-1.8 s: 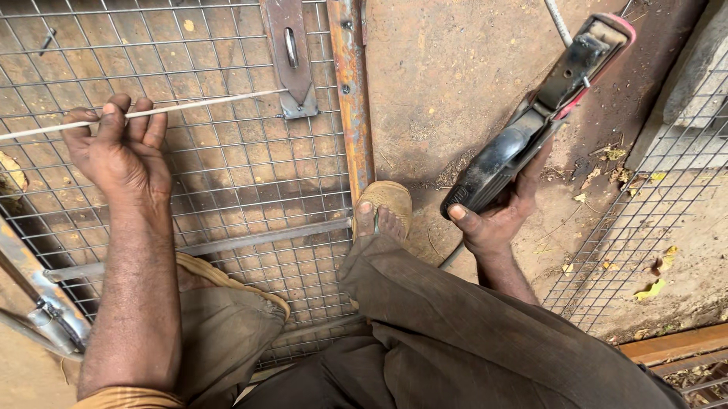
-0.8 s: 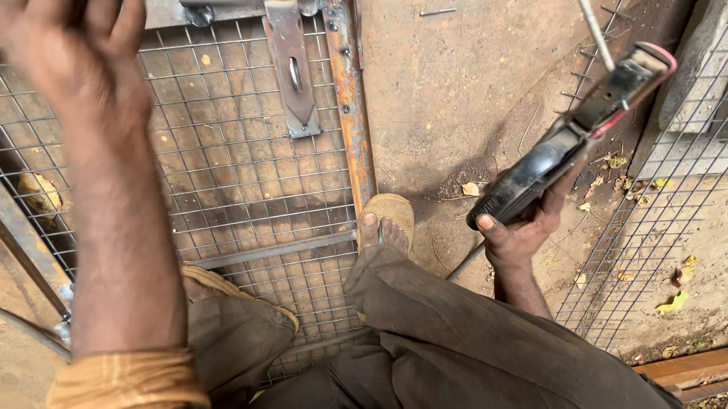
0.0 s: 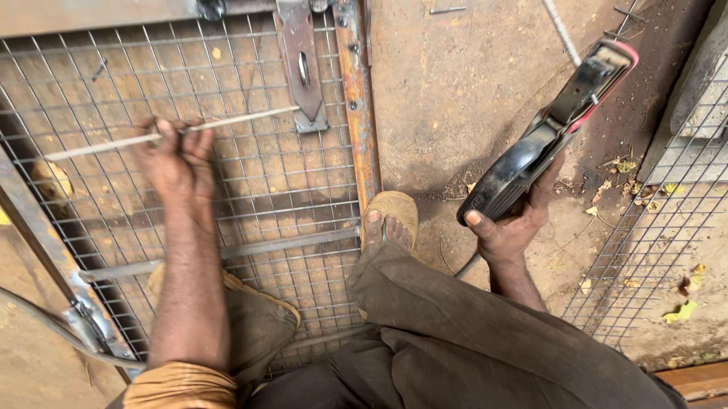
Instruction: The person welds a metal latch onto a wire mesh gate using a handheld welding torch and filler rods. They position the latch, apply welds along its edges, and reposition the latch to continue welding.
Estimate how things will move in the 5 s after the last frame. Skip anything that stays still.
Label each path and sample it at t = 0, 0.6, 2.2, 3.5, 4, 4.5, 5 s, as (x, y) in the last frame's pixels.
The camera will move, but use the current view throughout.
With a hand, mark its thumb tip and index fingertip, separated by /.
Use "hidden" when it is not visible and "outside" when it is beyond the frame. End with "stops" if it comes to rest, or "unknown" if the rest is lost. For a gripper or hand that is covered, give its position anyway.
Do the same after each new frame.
red and black welding electrode holder: (546, 134) (540, 139) (281, 294) (313, 303) (291, 312) (303, 297) (304, 296)
long grey filler rod: (171, 133) hidden hidden outside outside outside outside
slotted metal hasp latch: (303, 66) hidden hidden outside stops
left hand: (161, 122)/(145, 116) outside unknown
right hand: (470, 214)/(557, 156) (509, 209)/(536, 159) (309, 366)/(314, 321) (333, 375)/(348, 324) (314, 377)/(330, 339) (322, 371)/(338, 324) (325, 369)/(341, 320)

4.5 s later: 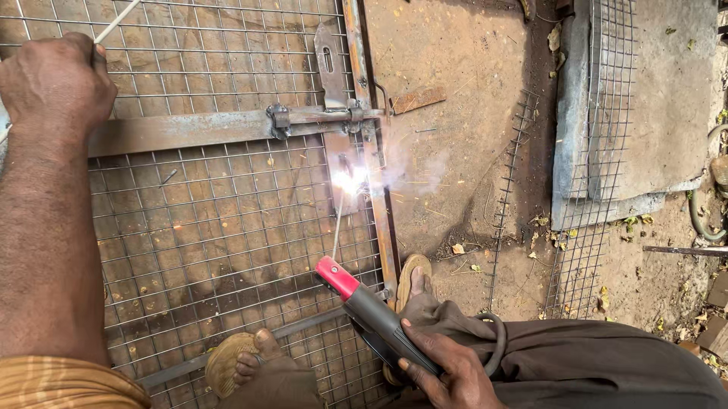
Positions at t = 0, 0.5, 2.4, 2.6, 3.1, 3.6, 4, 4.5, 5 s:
long grey filler rod: (68, 70) (71, 70) hidden (64, 77) (63, 87) (65, 83) stops
left hand: (94, 53)/(82, 62) (93, 54)/(84, 61) (111, 67)/(101, 66) (118, 54)/(107, 52) (124, 50)/(107, 51) (126, 50)/(107, 50) (128, 45)/(108, 48) (126, 37)/(109, 45) (131, 42)/(113, 43)
right hand: (405, 368)/(407, 323) (405, 368)/(406, 321) (399, 355)/(402, 312) (396, 352)/(400, 309) (397, 352)/(399, 309) (398, 351)/(399, 308) (402, 352)/(397, 310) stops

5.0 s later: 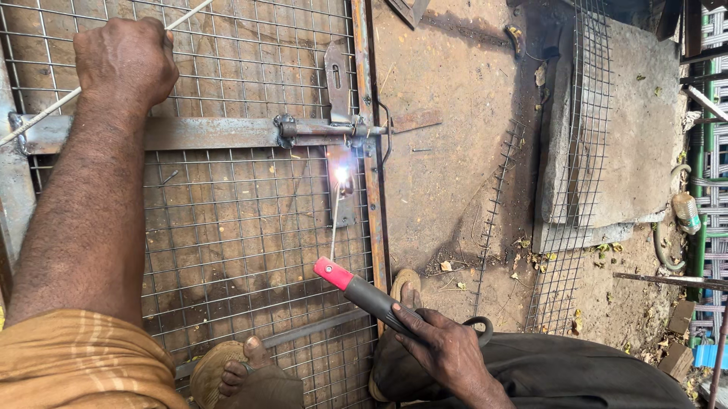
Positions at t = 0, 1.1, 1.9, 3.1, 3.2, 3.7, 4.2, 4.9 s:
red and black welding electrode holder: (366, 298) (366, 297) (366, 297) (364, 289) (364, 289) (361, 287) stops
right hand: (400, 341)/(397, 303) (399, 340)/(399, 303) (394, 341)/(397, 303) (391, 335)/(398, 296) (390, 333)/(397, 296) (389, 336)/(393, 295) (390, 331)/(392, 292) (390, 329)/(393, 291)

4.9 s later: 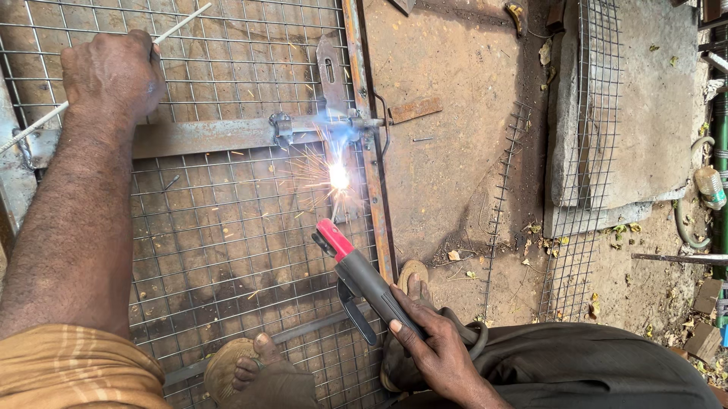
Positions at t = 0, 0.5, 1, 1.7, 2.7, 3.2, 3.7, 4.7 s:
red and black welding electrode holder: (362, 279) (361, 279) (361, 279) (360, 279) (640, 215) (487, 261) (406, 232) (410, 236)
long grey filler rod: (102, 80) (102, 80) (102, 79) (100, 78) hidden hidden hidden (196, 79)
right hand: (393, 326)/(394, 288) (390, 324)/(393, 284) (392, 324)/(394, 286) (392, 327)/(393, 288) (611, 298)/(626, 258) (520, 267)/(474, 269) (401, 275)/(415, 229) (405, 277)/(416, 232)

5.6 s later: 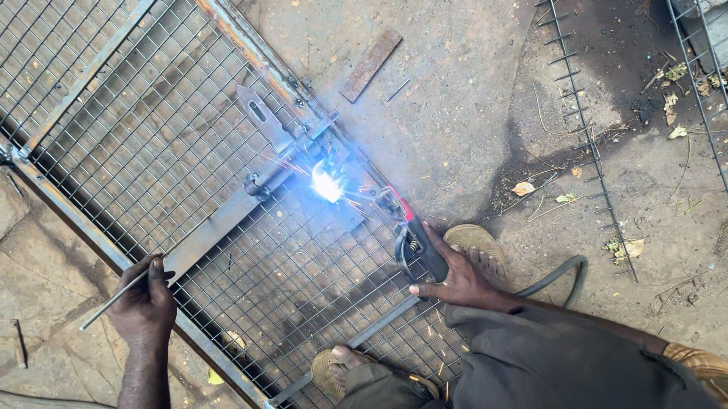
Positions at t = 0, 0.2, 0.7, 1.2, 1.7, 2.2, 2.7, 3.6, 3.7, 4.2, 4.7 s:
right hand: (414, 293)/(429, 222) (412, 293)/(427, 223) (405, 294)/(421, 223) (405, 295)/(419, 225) (406, 294)/(419, 226) (405, 293)/(418, 223) (404, 293)/(416, 223) (407, 286)/(420, 216) (407, 287)/(420, 216) (407, 286)/(419, 215) (414, 282)/(421, 209)

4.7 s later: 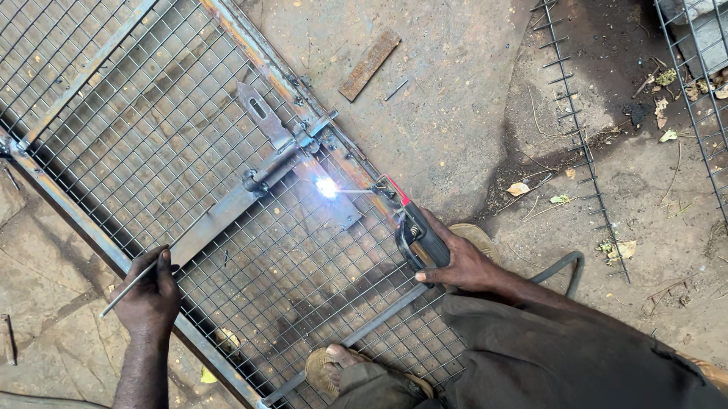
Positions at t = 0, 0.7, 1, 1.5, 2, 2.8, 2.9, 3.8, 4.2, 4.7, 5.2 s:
red and black welding electrode holder: (414, 224) (414, 220) (412, 217) (409, 210) (399, 205) (325, 191) (335, 196) (335, 189) (330, 189) stops
long grey filler rod: (157, 260) (158, 263) (137, 265) (86, 257) (93, 263) (65, 269) (84, 267) (80, 259) stops
left hand: (166, 254)/(165, 250) (167, 256)/(165, 250) (145, 252)/(147, 249) (90, 251)/(84, 242) (101, 256)/(101, 261) (72, 262)/(79, 260) (93, 260)/(98, 261) (89, 255)/(91, 260) (88, 262)/(89, 265) stops
right hand: (418, 279)/(426, 207) (420, 269)/(424, 198) (420, 264)/(422, 193) (421, 258)/(415, 186) (417, 261)/(406, 179) (347, 250)/(335, 168) (356, 253)/(344, 174) (357, 250)/(344, 171) (353, 249)/(339, 169) stops

